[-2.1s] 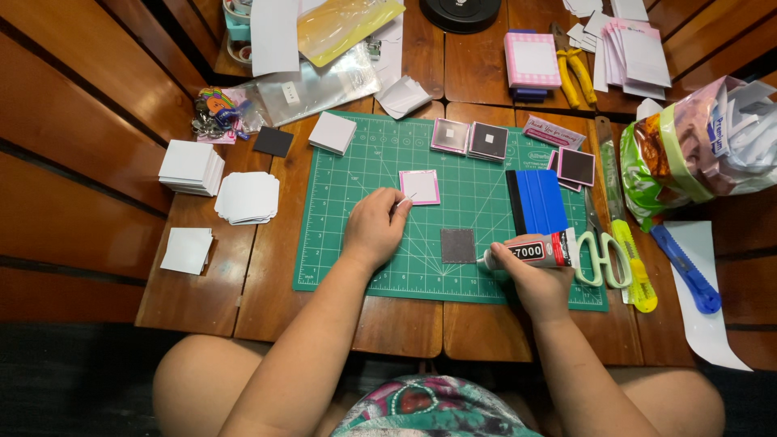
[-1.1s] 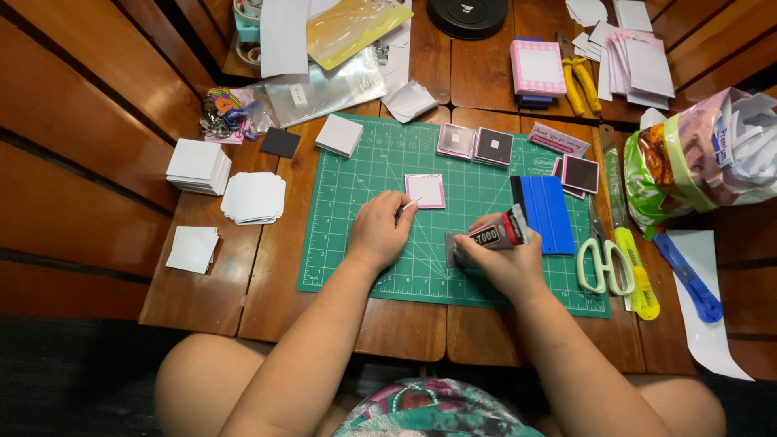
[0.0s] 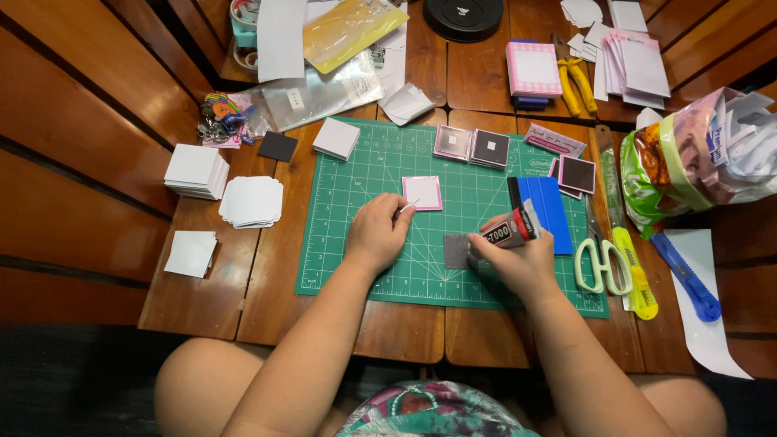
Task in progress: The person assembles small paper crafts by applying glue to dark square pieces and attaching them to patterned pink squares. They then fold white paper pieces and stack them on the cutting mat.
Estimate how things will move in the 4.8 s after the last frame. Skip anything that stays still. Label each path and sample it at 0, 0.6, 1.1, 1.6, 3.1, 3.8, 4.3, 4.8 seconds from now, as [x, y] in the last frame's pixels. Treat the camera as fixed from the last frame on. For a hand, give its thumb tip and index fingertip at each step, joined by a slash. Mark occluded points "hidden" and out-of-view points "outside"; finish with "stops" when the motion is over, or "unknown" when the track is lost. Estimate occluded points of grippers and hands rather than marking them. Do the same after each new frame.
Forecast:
B-7000 glue tube: [505, 231] [513, 226] [537, 204] [555, 194] [567, 192] [567, 195] [550, 198] [547, 206]
small white glue cap with pin: [406, 209] [401, 206] [489, 204] [511, 192] [514, 197] [503, 200] stops
left hand: [412, 209]/[405, 213] [412, 207]/[408, 209] [484, 203]/[484, 209] [505, 194]/[503, 202] [508, 200]/[505, 211] [507, 211]/[514, 188] [509, 186]/[480, 218] [500, 192]/[483, 225]
right hand: [473, 240]/[481, 231] [476, 235]/[488, 227] [550, 195]/[530, 194] [560, 182]/[537, 184] [556, 184]/[539, 183] [535, 191]/[531, 188] [528, 193]/[516, 188] [526, 196]/[514, 192]

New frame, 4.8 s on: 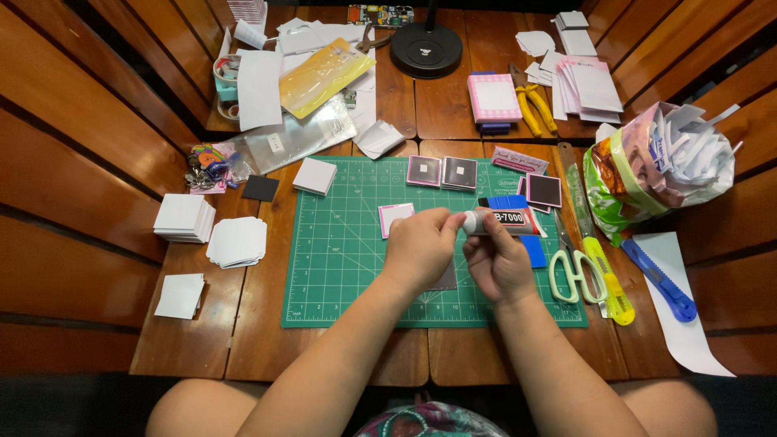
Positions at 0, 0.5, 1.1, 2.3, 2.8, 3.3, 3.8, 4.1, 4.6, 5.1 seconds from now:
B-7000 glue tube: [505, 222] [512, 234] [651, 281] hidden [656, 291] stops
small white glue cap with pin: [460, 221] [478, 239] [638, 328] hidden [643, 331] stops
dark magnet square: [443, 278] [443, 278] [440, 271] [421, 229] [446, 254] [456, 263] [513, 260] [534, 254] [530, 262] [522, 251]
pink-bordered square card: [395, 218] [395, 218] [395, 218] [395, 218] [395, 218] [395, 218] [395, 218] [396, 222] [412, 216] [421, 212]
left hand: [460, 213]/[448, 244] [470, 230]/[451, 237] [444, 299]/[432, 252] [406, 234]/[433, 214] [430, 253]/[453, 245] [428, 259]/[460, 247] [387, 196]/[373, 215] [408, 236]/[385, 207] [409, 223]/[397, 210] [404, 212]/[415, 207]
right hand: [488, 214]/[478, 212] [512, 221]/[497, 226] [636, 282]/[644, 287] [639, 254]/[659, 245] [447, 276]/[459, 227] [459, 278]/[466, 239] [509, 292]/[513, 247] [555, 269]/[514, 246] [547, 278]/[512, 253] [526, 275]/[516, 242]

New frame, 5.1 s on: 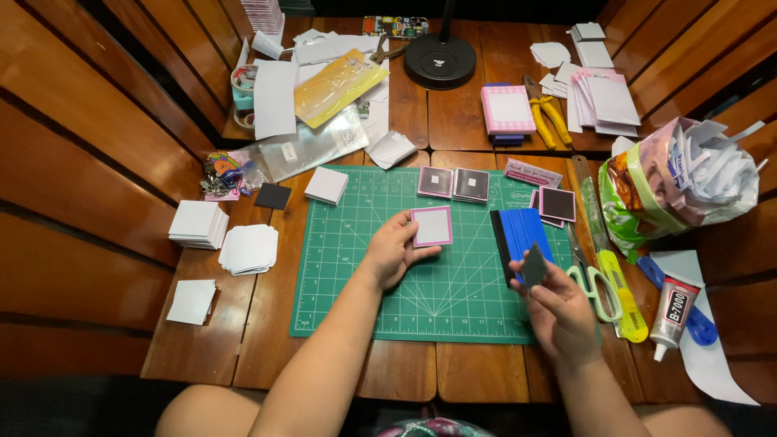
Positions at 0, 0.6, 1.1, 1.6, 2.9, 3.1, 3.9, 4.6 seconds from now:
dark magnet square: [533, 267] [442, 235] stops
left hand: [414, 223]/[425, 218] [422, 232]/[435, 211] [422, 232]/[438, 213] [422, 232]/[436, 215] [421, 231]/[434, 212] [421, 231]/[434, 212] [421, 230]/[433, 213] [429, 232]/[435, 214]
right hand: [537, 292]/[527, 257] [447, 251]/[450, 218] [448, 251]/[446, 217] stops

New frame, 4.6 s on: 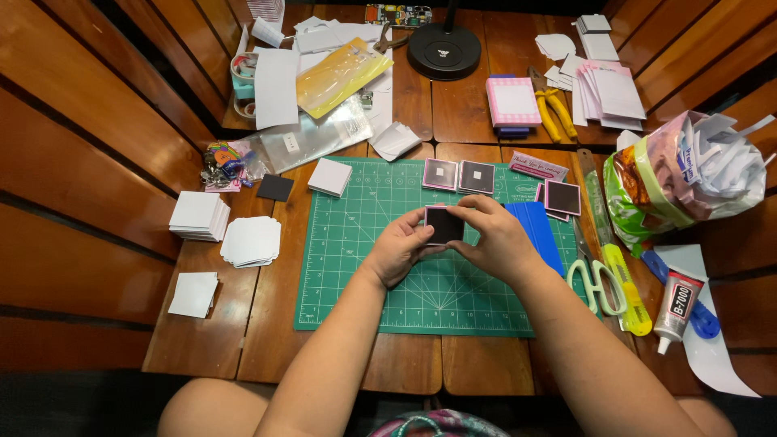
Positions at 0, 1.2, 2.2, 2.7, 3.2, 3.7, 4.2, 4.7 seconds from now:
right hand: [452, 244]/[449, 210] [451, 247]/[450, 213] [450, 246]/[448, 214] [450, 245]/[449, 213] [450, 246]/[449, 213] [472, 205]/[478, 183] [459, 225]/[458, 214] [460, 228]/[459, 217]

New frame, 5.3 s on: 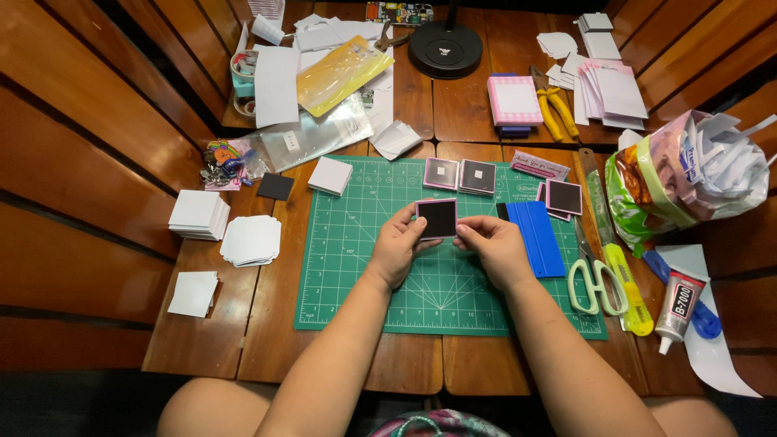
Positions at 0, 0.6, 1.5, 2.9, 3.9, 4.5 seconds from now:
right hand: [457, 228]/[457, 222] [456, 231]/[455, 221] [458, 231]/[453, 224] [457, 231]/[455, 229] [455, 230]/[454, 225] [473, 208]/[464, 197]

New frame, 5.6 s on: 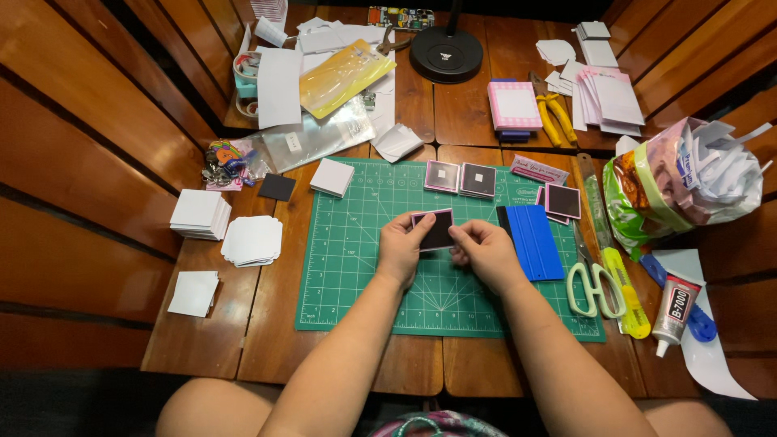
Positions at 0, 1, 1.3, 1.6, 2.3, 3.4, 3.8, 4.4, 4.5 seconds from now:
left hand: [433, 216]/[433, 214] [426, 213]/[425, 214] [448, 230]/[433, 227] [451, 231]/[439, 223] [455, 237]/[444, 230] [452, 236]/[443, 230] [445, 228]/[434, 227] stops
right hand: [452, 228]/[451, 235] [448, 245]/[455, 225] [462, 235]/[467, 224] [471, 228]/[468, 221] [469, 239]/[469, 234] [469, 236]/[466, 232] [493, 229]/[479, 237] [454, 233]/[453, 229] [454, 234]/[453, 231]

